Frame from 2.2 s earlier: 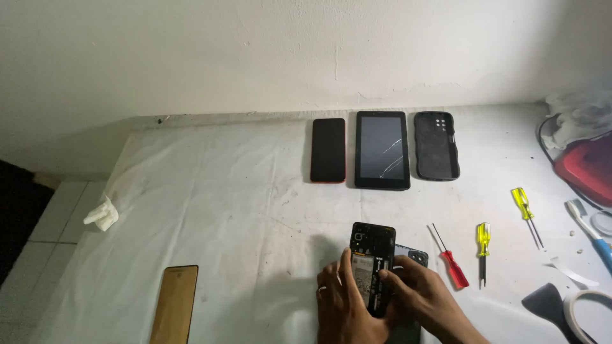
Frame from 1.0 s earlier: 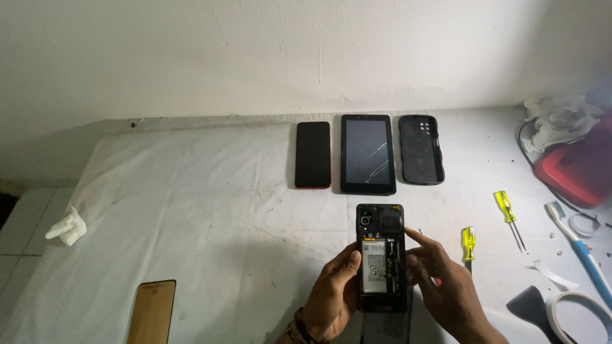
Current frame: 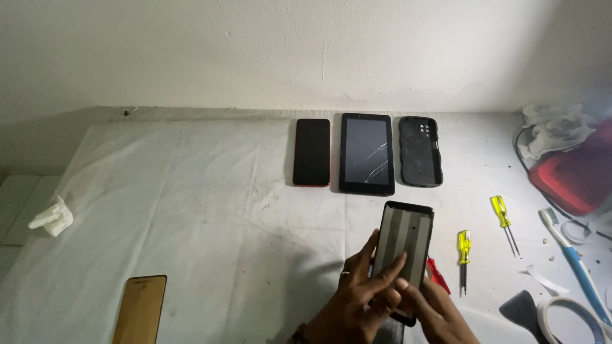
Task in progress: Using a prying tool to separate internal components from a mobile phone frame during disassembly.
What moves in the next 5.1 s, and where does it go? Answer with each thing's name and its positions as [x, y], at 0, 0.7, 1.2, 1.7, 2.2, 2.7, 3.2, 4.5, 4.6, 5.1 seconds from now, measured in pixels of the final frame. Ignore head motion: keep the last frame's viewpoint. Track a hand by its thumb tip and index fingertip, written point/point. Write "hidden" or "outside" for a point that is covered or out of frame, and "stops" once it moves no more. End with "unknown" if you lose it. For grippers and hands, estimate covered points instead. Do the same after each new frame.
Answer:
opened black phone with exposed battery: [402, 260] [413, 248] [396, 265] [394, 265] [375, 286] [296, 249] [293, 256] [312, 269] [306, 270] [306, 270]
gray phone back cover: [387, 332] [387, 332] [387, 332] [387, 332] [387, 332] [387, 332] [387, 332] [387, 332] [395, 307] [401, 278]
red-handled screwdriver: [434, 271] [434, 271] [434, 271] [434, 271] [434, 271] [434, 271] [448, 265] [444, 266] [444, 261] [454, 267]
left hand: [394, 292]/[402, 252] [391, 298]/[399, 268] [373, 283]/[384, 251] [362, 273]/[371, 241] [375, 303]/[387, 255] [321, 256]/[273, 210] [316, 257]/[277, 216] [346, 281]/[295, 244] [400, 334]/[349, 276] [359, 282]/[376, 273]
right hand: outside/[400, 278] [420, 264]/[407, 247] [404, 278]/[414, 280] [400, 278]/[391, 258] [384, 303]/[369, 296] [429, 270]/[428, 262] [428, 272]/[433, 263] [429, 274]/[430, 261] [433, 271]/[434, 257] [435, 274]/[432, 245]

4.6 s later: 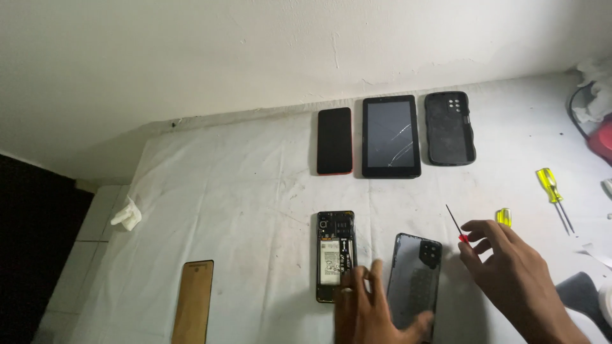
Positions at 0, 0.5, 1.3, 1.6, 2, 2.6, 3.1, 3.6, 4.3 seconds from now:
gray phone back cover: [414, 285] [423, 258] [423, 275] [415, 273] [415, 273] [414, 279] stops
red-handled screwdriver: [463, 238] [470, 242] [451, 248] [442, 246] [437, 249] [434, 245] [434, 250] [425, 245] [426, 246]
left hand: [430, 315]/[376, 258] [385, 264]/[401, 255] [410, 285]/[403, 253] [400, 271]/[396, 238] [355, 248]/[356, 216] [404, 287]/[396, 249] [406, 288]/[400, 249] stops
right hand: [464, 251]/[465, 236] [467, 254]/[463, 225] [450, 260]/[440, 244] [444, 261]/[438, 248] [427, 268]/[438, 254] [436, 260]/[437, 254] [435, 262]/[436, 255] [430, 262]/[432, 256] [430, 261]/[434, 258]

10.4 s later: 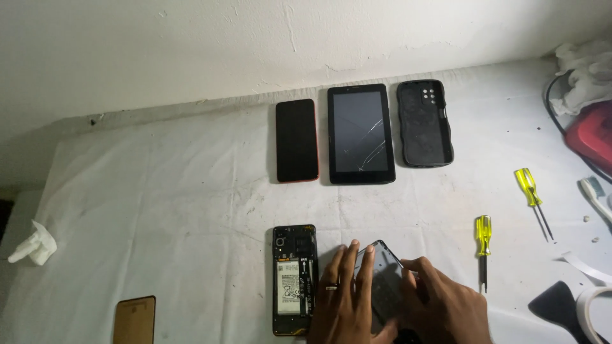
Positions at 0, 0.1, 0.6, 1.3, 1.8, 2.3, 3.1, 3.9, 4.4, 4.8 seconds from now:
left hand: [406, 315]/[370, 247] [404, 306]/[369, 247] [409, 309]/[378, 261] [405, 299]/[378, 262] [374, 274]/[378, 261] [403, 304]/[376, 263] [403, 308]/[378, 263] [407, 305]/[378, 264] [396, 290]/[379, 263] [373, 273]/[378, 262]

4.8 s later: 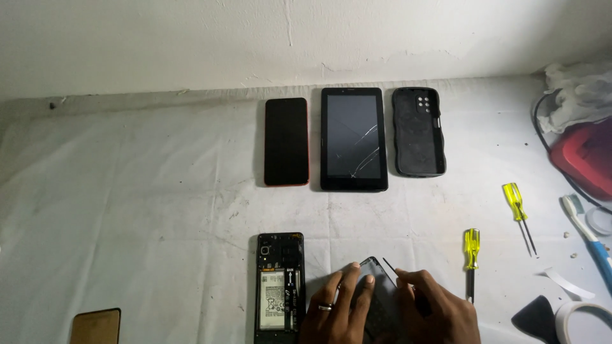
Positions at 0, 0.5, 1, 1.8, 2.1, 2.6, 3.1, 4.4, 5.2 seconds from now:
left hand: [365, 289]/[370, 277] [399, 321]/[369, 277] [398, 323]/[368, 277] [392, 320]/[368, 277] [398, 322]/[368, 276] [387, 310]/[369, 277] [389, 316]/[369, 276] [380, 303]/[381, 294] [378, 305]/[381, 296]

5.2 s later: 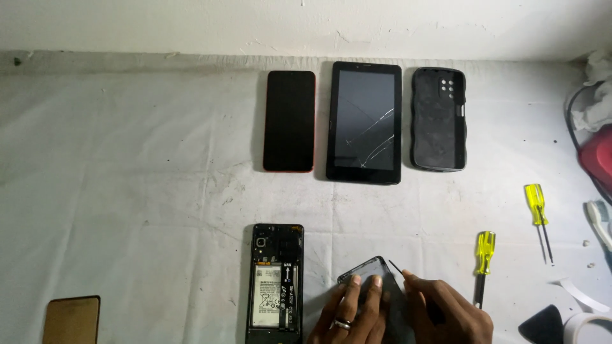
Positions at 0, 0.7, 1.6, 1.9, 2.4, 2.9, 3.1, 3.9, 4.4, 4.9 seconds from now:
left hand: [383, 310]/[385, 299] [380, 299]/[380, 294] [380, 301]/[379, 306] [378, 304]/[381, 302] [380, 300]/[382, 302] [376, 307]/[376, 309] [381, 313]/[379, 304] [389, 320]/[380, 309] [387, 322]/[382, 306] [384, 319]/[378, 311]

